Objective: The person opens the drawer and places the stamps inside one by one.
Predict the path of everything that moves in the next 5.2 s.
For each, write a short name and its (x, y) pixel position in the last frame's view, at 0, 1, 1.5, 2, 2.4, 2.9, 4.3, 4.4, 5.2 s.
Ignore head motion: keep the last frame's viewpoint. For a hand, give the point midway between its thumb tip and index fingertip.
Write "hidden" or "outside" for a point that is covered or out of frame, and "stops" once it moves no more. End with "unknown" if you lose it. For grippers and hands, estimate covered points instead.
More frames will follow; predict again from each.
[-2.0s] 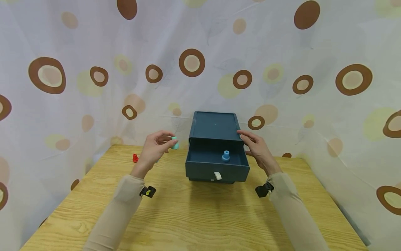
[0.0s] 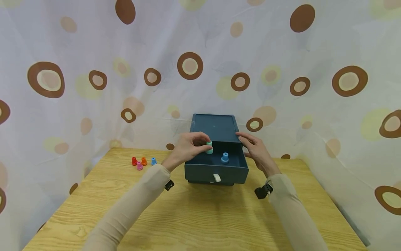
mint green stamp: (209, 148) (215, 158) stops
left hand: (216, 145) (219, 153) (220, 153) (220, 150) (214, 146) (205, 143) (180, 150) (177, 151) (163, 157)

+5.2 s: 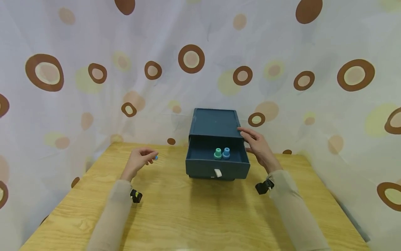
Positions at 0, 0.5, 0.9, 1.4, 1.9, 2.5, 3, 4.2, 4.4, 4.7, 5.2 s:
pink stamp: (140, 161) (140, 161) (140, 161) (140, 161) (141, 161) (140, 163) (139, 164) (144, 155) (144, 153) (145, 153) (149, 150)
left hand: (164, 152) (155, 149) (149, 149) (148, 151) (149, 155) (149, 160) (150, 160) (152, 149) (153, 148) (155, 148) (158, 145)

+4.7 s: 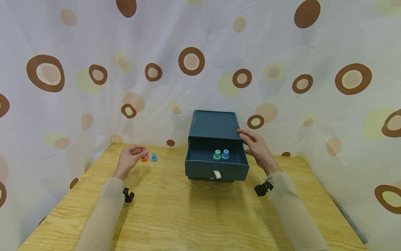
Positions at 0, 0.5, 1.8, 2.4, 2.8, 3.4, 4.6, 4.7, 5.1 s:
pink stamp: (145, 153) (148, 151) (163, 142) (170, 142) (178, 143) (189, 144) (204, 145) (205, 146) (206, 150)
left hand: (154, 149) (158, 146) (170, 138) (177, 138) (185, 140) (195, 140) (211, 143) (212, 144) (214, 148)

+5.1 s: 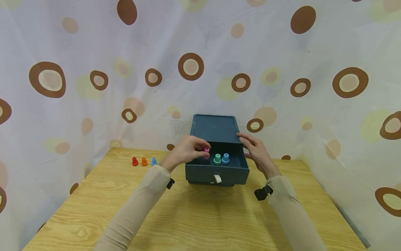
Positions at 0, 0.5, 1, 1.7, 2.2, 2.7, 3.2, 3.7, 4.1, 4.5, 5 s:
left hand: (214, 151) (215, 155) (214, 154) (213, 148) (207, 148) (207, 153) (210, 161) (213, 170) (220, 176) (226, 179) (225, 178)

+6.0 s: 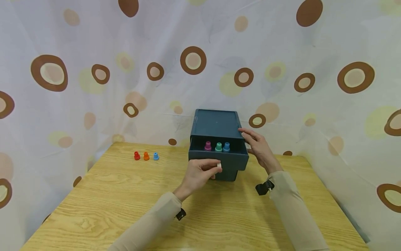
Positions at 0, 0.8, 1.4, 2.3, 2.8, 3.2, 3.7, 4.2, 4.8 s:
dark blue drawer with white tab: (219, 157) (218, 152) (218, 151) (218, 148) (218, 146) stops
left hand: (226, 165) (225, 158) (225, 157) (225, 152) (224, 150) (224, 148) (221, 149) (221, 149) (221, 159)

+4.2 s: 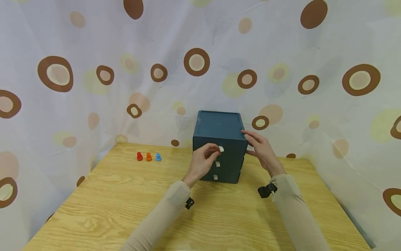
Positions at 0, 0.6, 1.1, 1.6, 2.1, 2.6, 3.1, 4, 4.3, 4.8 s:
dark blue drawer with white tab: (219, 163) (219, 163) (219, 163) (219, 164) (219, 167) (219, 169) (219, 171) (219, 173) stops
left hand: (224, 150) (224, 161) (223, 163) (223, 164) (223, 168) (223, 173) (223, 178) (223, 186) stops

